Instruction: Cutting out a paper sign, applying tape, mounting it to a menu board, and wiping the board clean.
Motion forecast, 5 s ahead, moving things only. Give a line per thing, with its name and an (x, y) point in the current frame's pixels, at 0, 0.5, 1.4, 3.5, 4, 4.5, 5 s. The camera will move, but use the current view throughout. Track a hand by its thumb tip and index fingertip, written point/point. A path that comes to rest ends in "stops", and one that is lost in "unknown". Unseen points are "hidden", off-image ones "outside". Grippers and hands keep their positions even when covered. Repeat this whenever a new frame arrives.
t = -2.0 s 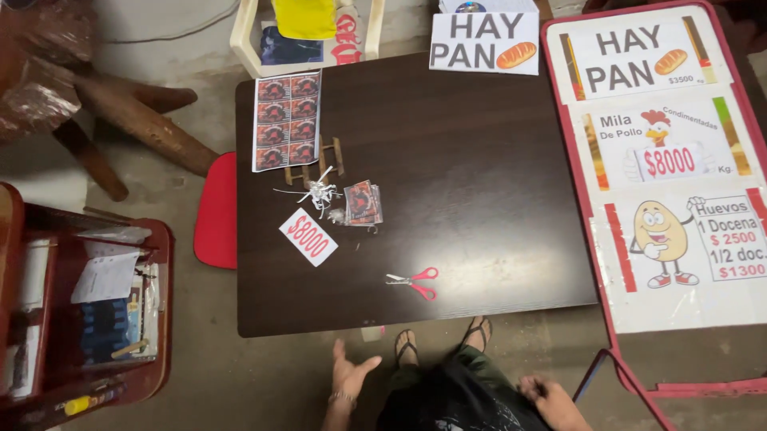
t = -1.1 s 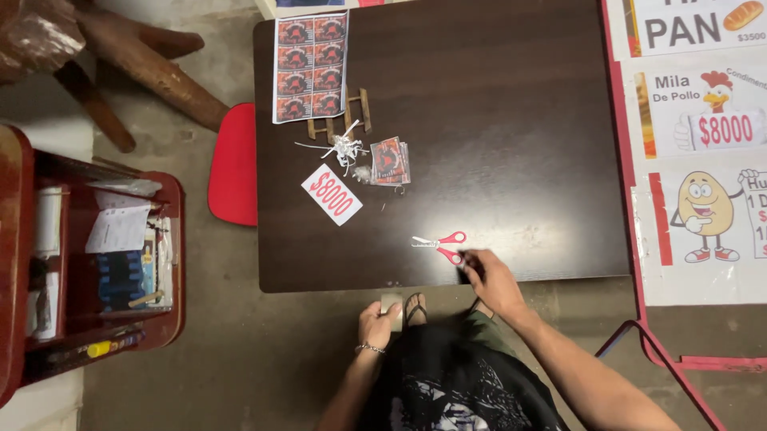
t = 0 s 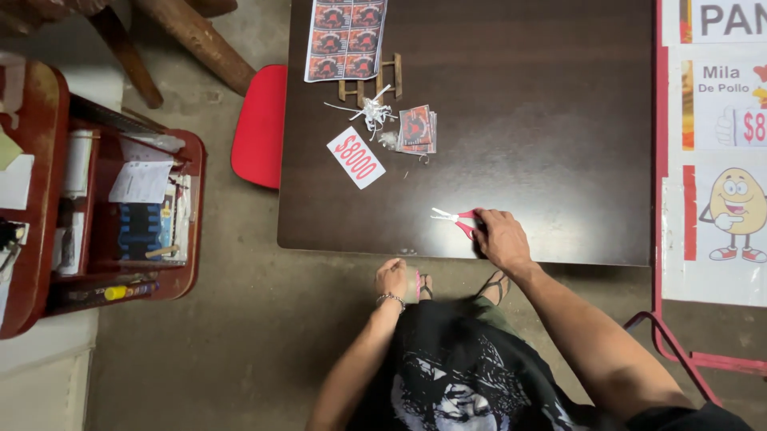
red-handled scissors: (461, 220) (461, 220) (490, 266) outside outside outside outside
roll of clear packing tape: (411, 286) (416, 282) (402, 321) outside outside outside outside
left hand: (401, 259)/(402, 259) (404, 260)/(406, 258) (403, 302)/(404, 298) outside outside outside outside
right hand: (476, 233)/(477, 216) (473, 237)/(477, 215) (490, 284)/(489, 270) outside outside outside outside

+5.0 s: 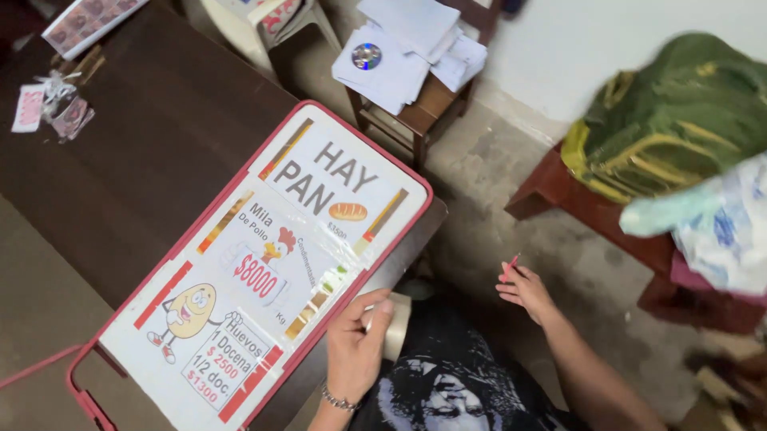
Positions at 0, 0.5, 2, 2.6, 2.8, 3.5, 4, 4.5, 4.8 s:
red-handled scissors: (513, 262) (510, 181) (317, 92) (226, 139) (240, 130) stops
roll of clear packing tape: (394, 326) (395, 183) (402, 171) (309, 102) (262, 86) (175, 130) hidden hidden hidden
loose HAY PAN paper sign: hidden hidden (319, 131) (319, 131) (319, 131) (319, 131) (316, 137) (322, 143) (300, 114)
left hand: (388, 306)/(391, 296) (382, 170)/(384, 165) (385, 176)/(380, 181) (296, 109)/(293, 116) (238, 95)/(244, 102) (189, 115)/(193, 114) (222, 168)/(226, 166) (229, 165)/(234, 164) (216, 124)/(223, 123)
right hand: (504, 265)/(502, 269) (502, 189)/(505, 196) (331, 92)/(323, 84) (233, 112)/(229, 120) (252, 61)/(252, 65) (328, 122)/(329, 123) (329, 138)/(334, 137) (334, 141)/(340, 142) (311, 123)/(316, 120)

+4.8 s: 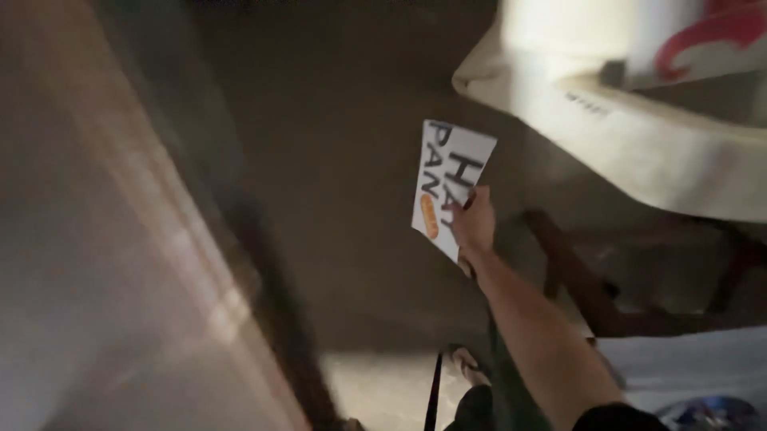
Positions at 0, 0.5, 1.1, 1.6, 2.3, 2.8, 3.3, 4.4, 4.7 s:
loose HAY PAN paper sign: (448, 186) (552, 339) outside outside outside outside outside outside outside
left hand: (232, 251)/(253, 239) outside outside outside outside outside outside outside outside
right hand: (451, 205)/(465, 200) (606, 332)/(612, 341) outside outside outside unknown

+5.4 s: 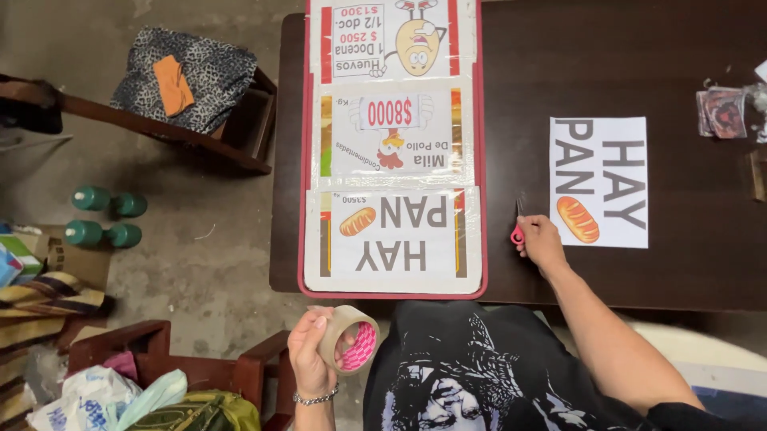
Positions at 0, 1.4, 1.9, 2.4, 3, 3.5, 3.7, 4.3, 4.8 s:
red-handled scissors: (519, 227) (509, 136) stops
roll of clear packing tape: (350, 340) (413, 365) (413, 355) (433, 356) (501, 307) (528, 276) (531, 276) (547, 266) (523, 228)
loose HAY PAN paper sign: (598, 182) (598, 182) (586, 203) (569, 233) (586, 235) (593, 233) stops
left hand: (323, 319)/(336, 315) (381, 349)/(393, 342) (384, 338)/(395, 333) (406, 338)/(414, 332) (481, 281)/(484, 277) (532, 258)/(533, 254) (538, 259)/(535, 257) (567, 289)/(542, 234) (507, 246)/(514, 221)
right hand: (519, 218)/(520, 226) (581, 201)/(603, 175) (600, 257)/(618, 208) (626, 221)/(583, 208) (643, 228)/(603, 215) (546, 268)/(542, 224) (540, 262)/(540, 236) (570, 253)/(572, 255) (683, 223)/(678, 222)

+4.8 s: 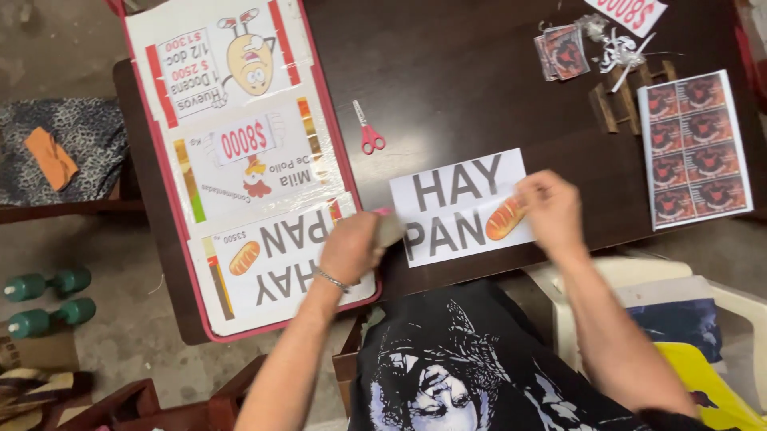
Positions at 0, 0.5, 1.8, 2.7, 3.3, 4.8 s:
roll of clear packing tape: (385, 229) (360, 200) (366, 386) (418, 341) (489, 421) outside
left hand: (376, 249)/(372, 226) (366, 216)/(360, 185) (388, 368)/(381, 365) (437, 330)/(435, 318) (500, 404)/(494, 389) (511, 424)/(512, 420)
right hand: (522, 186)/(518, 187) (540, 155)/(540, 154) (456, 197)/(458, 202) (448, 145)/(447, 144) (451, 225)/(453, 221) (454, 236)/(463, 216)

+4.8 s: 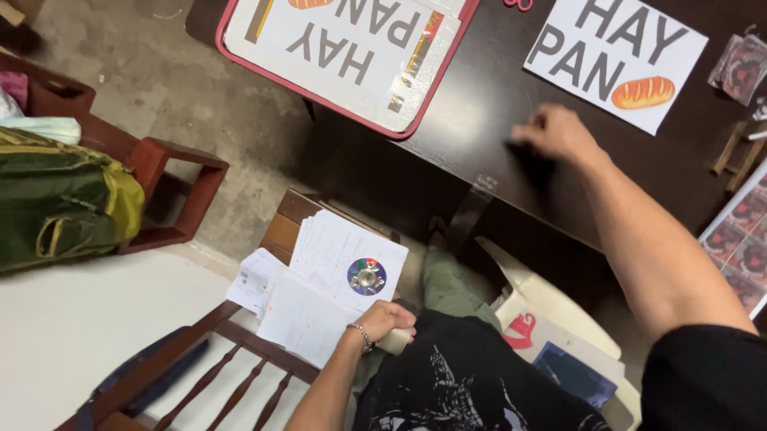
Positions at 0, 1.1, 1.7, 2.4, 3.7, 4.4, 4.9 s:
red-handled scissors: (518, 4) (569, 115) (443, 333) (431, 325) (589, 178) (595, 175) (595, 175)
roll of clear packing tape: (394, 338) (393, 329) (389, 344) (385, 344) (443, 277) (484, 285) (516, 246)
left hand: (415, 325)/(416, 325) (410, 320)/(413, 318) (408, 333)/(412, 326) (405, 333)/(409, 326) (457, 255)/(460, 260) (513, 260)/(508, 269) (518, 249)/(495, 221)
right hand: (512, 134)/(531, 128) (544, 141)/(556, 147) (448, 352)/(436, 340) (436, 341)/(425, 332) (611, 191)/(605, 183) (496, 264)/(498, 259) (531, 218)/(533, 217)

